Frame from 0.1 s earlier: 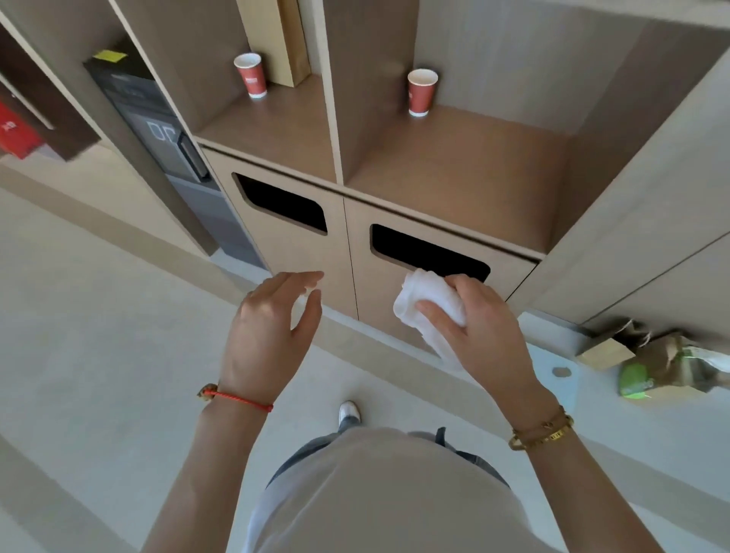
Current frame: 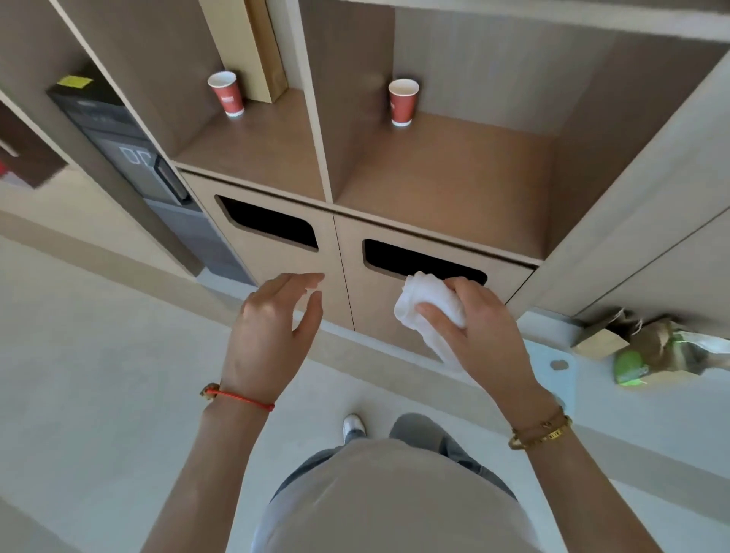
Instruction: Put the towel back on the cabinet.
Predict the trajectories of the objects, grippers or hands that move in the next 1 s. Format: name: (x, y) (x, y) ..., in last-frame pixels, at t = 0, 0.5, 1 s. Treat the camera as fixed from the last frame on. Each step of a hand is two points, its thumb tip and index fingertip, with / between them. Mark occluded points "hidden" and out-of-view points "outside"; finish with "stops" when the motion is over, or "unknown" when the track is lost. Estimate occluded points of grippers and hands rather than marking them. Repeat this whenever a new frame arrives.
white towel: (431, 312) (453, 227) (462, 198)
left hand: (312, 297)/(319, 276) (365, 198)/(374, 189) (394, 185)/(400, 181)
right hand: (423, 308)/(442, 296) (450, 220)/(470, 216) (448, 190)/(465, 187)

